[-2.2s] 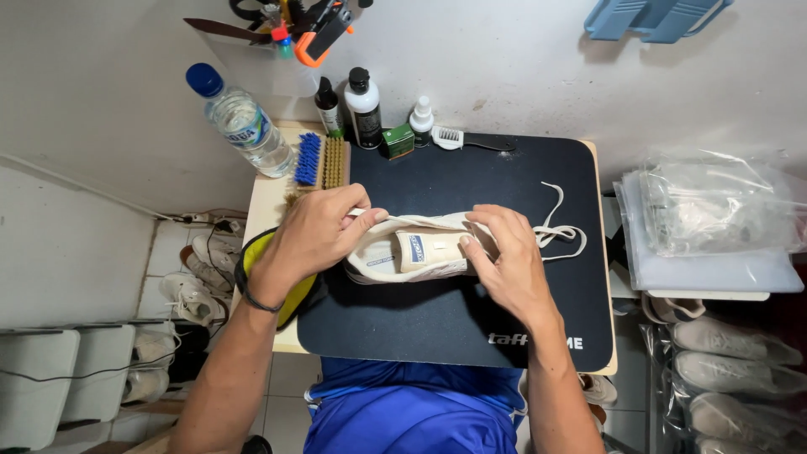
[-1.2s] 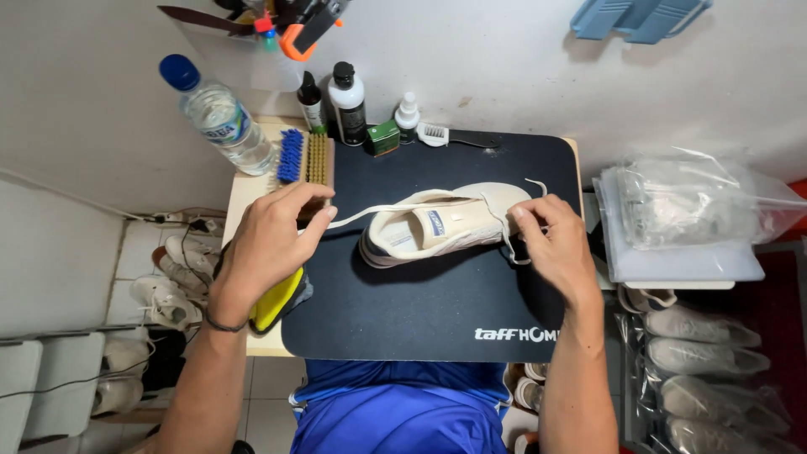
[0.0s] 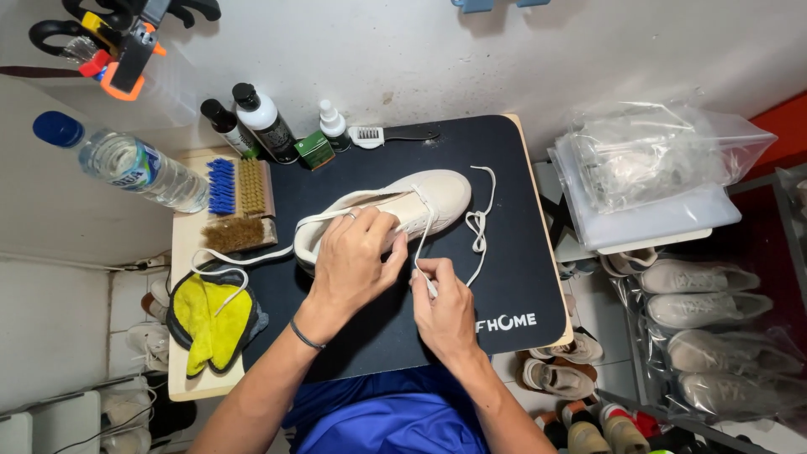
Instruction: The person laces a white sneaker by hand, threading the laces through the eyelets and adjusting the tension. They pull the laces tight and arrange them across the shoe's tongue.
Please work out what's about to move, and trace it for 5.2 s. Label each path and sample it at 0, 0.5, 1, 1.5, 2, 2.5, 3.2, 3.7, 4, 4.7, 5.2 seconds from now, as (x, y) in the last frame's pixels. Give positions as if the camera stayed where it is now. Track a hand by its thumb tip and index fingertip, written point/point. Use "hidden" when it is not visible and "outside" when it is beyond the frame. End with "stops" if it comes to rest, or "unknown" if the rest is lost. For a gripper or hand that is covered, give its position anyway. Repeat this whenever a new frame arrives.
white sneaker: (393, 212) (356, 226) stops
white shoelace: (427, 227) (428, 233) (459, 231) (463, 206) (457, 219) (460, 212) (454, 216) (479, 202) (460, 205) (478, 210) (488, 206)
left hand: (401, 235)/(394, 228) (436, 267)/(430, 272) (451, 213)/(460, 219) (467, 203)/(477, 204) (464, 191)/(475, 201) (454, 180)/(466, 193) (462, 184)/(466, 190) (483, 211)/(477, 220) (461, 153)/(468, 162) (475, 249)/(470, 226) (401, 250)/(416, 246)
right hand: (418, 271)/(420, 267) (439, 283)/(427, 280) (454, 257)/(448, 266) (456, 220)/(447, 228) (449, 220)/(442, 234) (449, 221)/(446, 231) (442, 242)/(440, 253) (470, 217)/(462, 235) (446, 250)/(451, 262) (489, 204)/(481, 214) (518, 204)/(506, 213)

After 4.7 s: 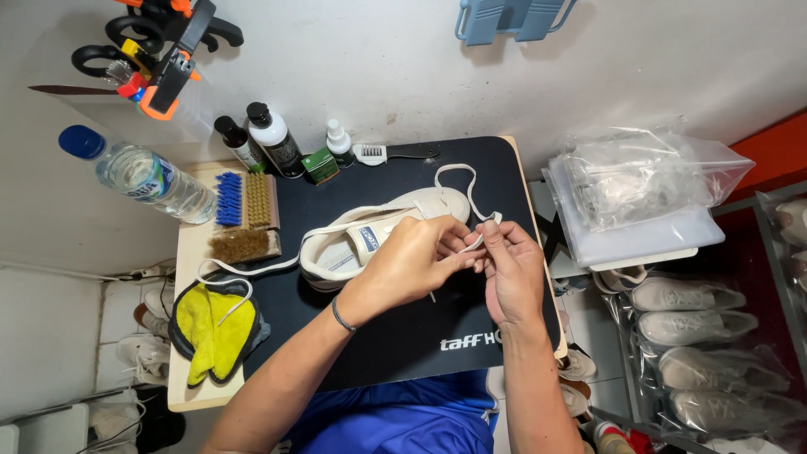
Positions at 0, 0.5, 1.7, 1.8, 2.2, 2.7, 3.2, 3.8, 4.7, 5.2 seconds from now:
white sneaker: (381, 231) (381, 231) (381, 231) (381, 231) (381, 231) (381, 231) (406, 237) (407, 241) (405, 244) (401, 248)
white shoelace: (478, 227) (486, 223) (481, 218) (484, 230) (486, 227) (488, 223) (483, 204) (485, 204) (484, 206) (480, 197)
left hand: (475, 263)/(470, 242) (405, 263)/(420, 259) (411, 279)/(414, 283) (412, 277)/(416, 284) (411, 268)/(413, 275) (413, 255)/(414, 261) (416, 226)/(414, 225) (426, 234)/(423, 231) stops
right hand: (488, 221)/(480, 231) (515, 222)/(504, 231) (449, 259)/(456, 253) (424, 281)/(424, 269) (424, 268)/(417, 266) (430, 262)/(425, 256) (452, 239)/(449, 235) (449, 237)/(448, 237) (444, 237)/(443, 237) (439, 238)/(434, 231)

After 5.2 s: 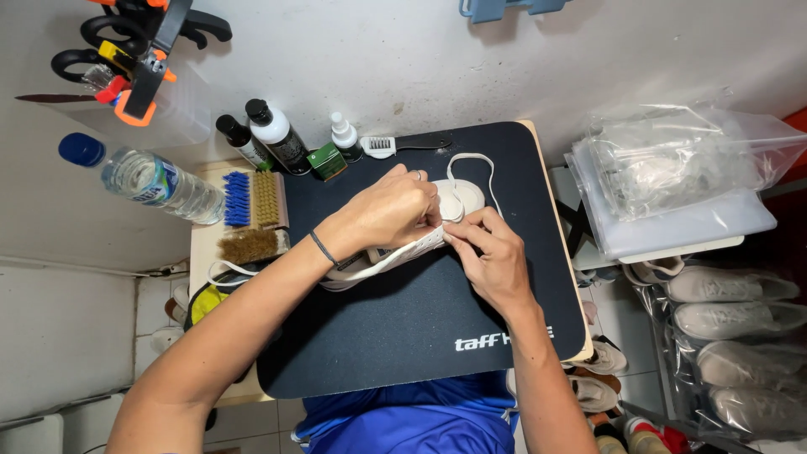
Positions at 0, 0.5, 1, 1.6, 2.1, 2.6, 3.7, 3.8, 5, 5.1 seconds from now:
white sneaker: (406, 247) (409, 249) (407, 248) (404, 248) (402, 234) (391, 232) (393, 231) (393, 232) (406, 244) (405, 244)
white shoelace: (492, 189) (491, 181) (491, 182) (491, 183) (444, 230) (423, 229) (406, 226) (407, 227) (470, 232) (472, 228)
left hand: (433, 234)/(427, 230) (431, 239)/(424, 230) (431, 226)/(424, 218) (430, 228)/(420, 221) (376, 236)/(364, 233) (339, 249)/(326, 237) (339, 224)/(317, 221) (331, 231)/(308, 229) (421, 233)/(410, 229) (423, 232)/(410, 228)
right hand: (448, 235)/(442, 227) (445, 237)/(444, 226) (452, 234)/(450, 231) (435, 241)/(443, 223) (440, 241)/(441, 221) (438, 240)/(438, 223) (440, 239)/(441, 221) (440, 239)/(440, 221) (478, 205)/(484, 210) (477, 201)/(477, 217)

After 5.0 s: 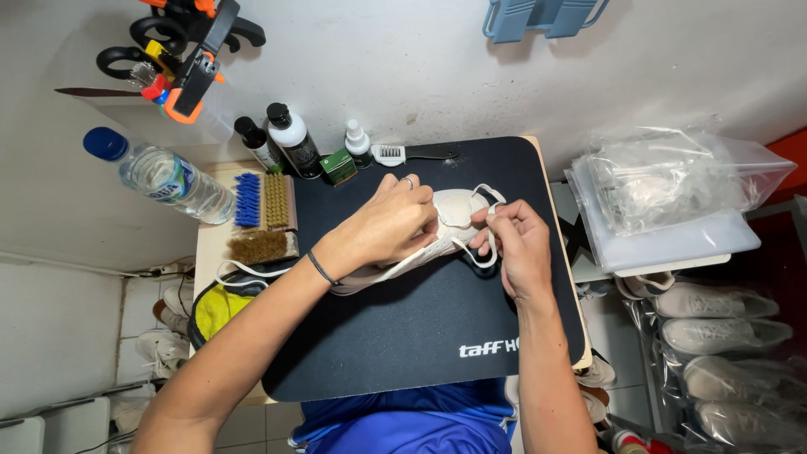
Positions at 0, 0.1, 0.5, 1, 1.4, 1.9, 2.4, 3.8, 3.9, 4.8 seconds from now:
white sneaker: (416, 250) (415, 249) (409, 237) (409, 237) (413, 243) (405, 238) (405, 238) (404, 247) (403, 247) (395, 243)
white shoelace: (479, 240) (481, 236) (460, 240) (461, 231) (463, 229) (452, 231) (445, 234) (444, 227) (444, 227) (435, 219)
left hand: (431, 239)/(420, 235) (432, 239)/(420, 234) (398, 232)/(381, 229) (369, 239)/(352, 233) (421, 242)/(416, 232) (380, 242)/(363, 237) (374, 232)/(365, 217) (403, 235)/(392, 231) (403, 234)/(390, 232) (415, 207)/(416, 203)
right hand: (489, 214)/(494, 219) (487, 210)/(487, 225) (488, 207)/(476, 231) (481, 213)/(478, 238) (479, 216)/(477, 239) (469, 220)/(480, 239) (478, 221)/(480, 240) (462, 230)/(476, 215) (464, 227)/(474, 212) (449, 217)/(446, 220)

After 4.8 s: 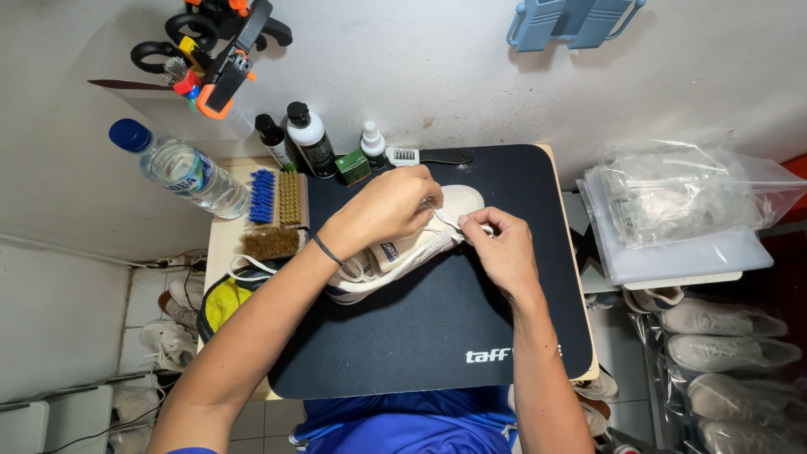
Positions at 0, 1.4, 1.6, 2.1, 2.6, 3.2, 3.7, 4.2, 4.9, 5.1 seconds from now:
white shoelace: (449, 224) (447, 224) (447, 223) (444, 218) (448, 224) (445, 219) (441, 220) (440, 226) (431, 226) (431, 227)
left hand: (429, 212)/(430, 207) (428, 212)/(438, 198) (434, 208)/(431, 205) (425, 185)/(423, 186) (401, 222)/(400, 217) (402, 225)/(398, 223) (383, 259)/(377, 259) (386, 258)/(389, 244) (368, 263)/(355, 261) (369, 262)/(354, 264)
right hand: (463, 223)/(460, 226) (463, 226)/(458, 225) (462, 228)/(457, 227) (459, 231)/(458, 227) (474, 210)/(468, 211) (443, 201)/(430, 194) stops

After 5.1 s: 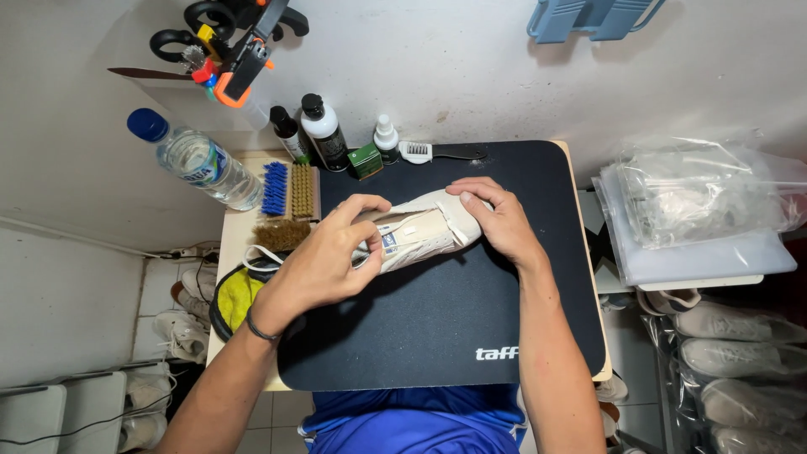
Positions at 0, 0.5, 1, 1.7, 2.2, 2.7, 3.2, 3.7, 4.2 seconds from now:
white sneaker: (416, 235) (417, 233) (420, 232) (414, 232) (407, 242) (421, 249) (427, 244) (439, 242) (422, 251)
white shoelace: (444, 222) (448, 224) (445, 218) (430, 236) (430, 225) (427, 236) (424, 219) (433, 223) (428, 252)
left hand: (380, 256)/(365, 257) (418, 242)/(414, 238) (411, 235)/(398, 235) (384, 251)/(368, 252) (380, 260)/(369, 253) (397, 279)/(389, 271) (407, 245)/(403, 234) (403, 251)/(410, 244) (381, 228)/(395, 221)
right hand: (461, 195)/(446, 189) (460, 193)/(445, 186) (462, 192)/(447, 184) (460, 192)/(446, 184) (442, 217)/(446, 214) (481, 193)/(465, 186) (477, 225)/(465, 213) (506, 223)/(529, 206) (469, 272)/(511, 224)

